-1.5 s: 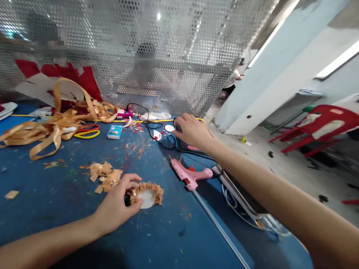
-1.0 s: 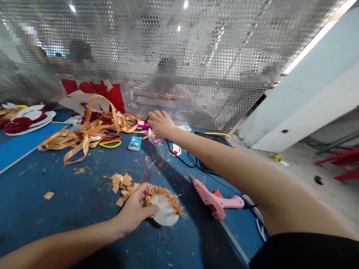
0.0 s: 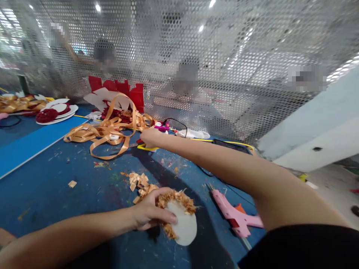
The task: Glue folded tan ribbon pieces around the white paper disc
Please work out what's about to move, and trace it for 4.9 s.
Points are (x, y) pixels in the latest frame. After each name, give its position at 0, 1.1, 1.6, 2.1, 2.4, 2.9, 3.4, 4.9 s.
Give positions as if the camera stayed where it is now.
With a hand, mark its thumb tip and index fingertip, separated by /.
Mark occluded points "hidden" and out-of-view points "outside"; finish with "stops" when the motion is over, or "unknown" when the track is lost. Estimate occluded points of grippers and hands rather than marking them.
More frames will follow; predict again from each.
white paper disc with tan ribbon trim: (179, 218) (170, 127) (109, 124) (195, 165) (199, 176) (195, 177) (187, 171) (188, 170)
scissors with red and yellow handles: (144, 145) (204, 130) (237, 149) (256, 203) (249, 204) (240, 204) (245, 175) (227, 195)
left hand: (178, 224)/(175, 196) (172, 125)/(181, 130) (110, 99)/(115, 103) (195, 158)/(187, 159) (199, 169)/(194, 172) (196, 170)/(189, 175) (189, 168)/(183, 164) (192, 170)/(181, 162)
right hand: (140, 148)/(139, 142) (187, 134)/(189, 138) (216, 147)/(219, 158) (235, 203)/(241, 206) (234, 212)/(235, 210) (214, 206)/(235, 217) (222, 179)/(233, 183) (204, 200)/(224, 205)

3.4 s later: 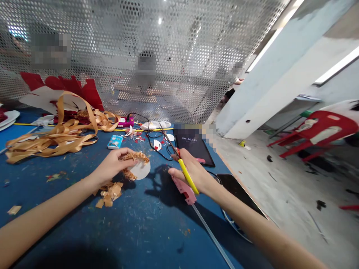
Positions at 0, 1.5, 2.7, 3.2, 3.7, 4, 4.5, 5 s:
white paper disc with tan ribbon trim: (139, 166) (138, 164) (138, 167) (140, 171) (151, 225) (141, 202) (147, 216) (159, 208)
scissors with red and yellow handles: (179, 158) (168, 179) (175, 171) (170, 180) (167, 145) (159, 134) (132, 150) (134, 150)
left hand: (140, 162)/(136, 159) (139, 164)/(134, 158) (139, 165)/(134, 160) (140, 170)/(138, 166) (152, 217)/(154, 205) (143, 196)/(147, 196) (146, 211)/(149, 201) (122, 189)/(124, 188)
right hand: (165, 166)/(178, 166) (152, 188)/(171, 187) (159, 182)/(175, 177) (155, 186)/(172, 184) (155, 153)/(169, 150) (151, 138)/(163, 135) (134, 153)/(132, 143) (210, 190)/(193, 184)

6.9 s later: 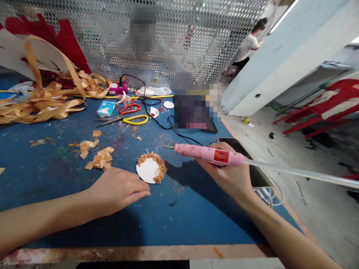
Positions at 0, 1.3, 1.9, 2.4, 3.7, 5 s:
pink hot glue gun: (210, 155) (207, 158) (193, 185) (175, 193) (159, 202) (179, 142)
small tan ribbon piece: hidden (136, 203) (144, 200) stops
left hand: (148, 190)/(147, 194) (141, 189)/(137, 197) (132, 218)/(136, 208) (133, 215)/(139, 206) (129, 212)/(139, 207) (130, 212)/(141, 203)
right hand: (198, 155)/(205, 156) (196, 157)/(205, 163) (186, 172)/(200, 183) (180, 182)/(189, 195) (179, 182)/(192, 194) (184, 156)/(188, 146)

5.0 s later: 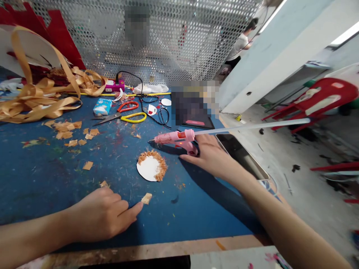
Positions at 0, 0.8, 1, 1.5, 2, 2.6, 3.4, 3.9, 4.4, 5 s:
small tan ribbon piece: (146, 198) (145, 199) (147, 200) (149, 202) (151, 204) (155, 197) (155, 196) (159, 194) (158, 199) (156, 195)
left hand: (132, 212)/(143, 203) (133, 212)/(141, 206) (135, 209)/(136, 209) (147, 194)/(156, 192) (148, 196)/(150, 204) (154, 190)/(155, 198) (154, 190)/(157, 198) (151, 198)/(141, 194) (150, 197)/(139, 196) (147, 200)/(140, 202)
right hand: (183, 153)/(187, 143) (153, 192)/(155, 196) (155, 193)/(155, 196) (159, 196)/(157, 202) (157, 198)/(156, 204) (164, 201)/(158, 204) (162, 194)/(162, 201) (162, 194)/(171, 196) (162, 197)/(172, 194) (163, 202)/(166, 204)

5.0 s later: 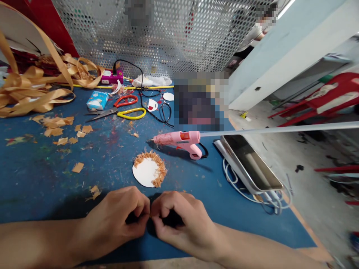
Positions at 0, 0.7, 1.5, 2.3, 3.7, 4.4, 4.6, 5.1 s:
small tan ribbon piece: (152, 206) (150, 200) hidden (145, 170) stops
left hand: (141, 211)/(132, 216) (140, 199)/(121, 200) (126, 174)/(119, 176) (137, 135)/(139, 131) (113, 99)/(115, 88) (126, 123)/(123, 128) (117, 123)/(118, 124) (122, 138)/(112, 139)
right hand: (159, 214)/(163, 220) (174, 208)/(190, 202) (165, 181)/(161, 182) (167, 170)/(162, 170) (207, 154)/(201, 157) (203, 160)/(195, 162) (201, 160)/(194, 163) (201, 163)/(192, 165)

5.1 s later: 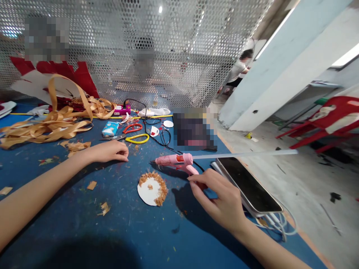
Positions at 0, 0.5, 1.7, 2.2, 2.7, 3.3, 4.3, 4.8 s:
left hand: (131, 159)/(123, 160) (94, 104)/(107, 107) (114, 141)/(117, 124) (101, 155)/(98, 154) (113, 149)/(111, 147) (173, 214)/(162, 201) (174, 226)/(160, 207) (174, 239)/(160, 219)
right hand: (195, 181)/(188, 183) (193, 182)/(187, 184) (188, 182)/(182, 184) (189, 182)/(184, 184) (190, 180)/(185, 182) (178, 214)/(172, 211) (174, 231)/(174, 236) (174, 239)/(176, 245)

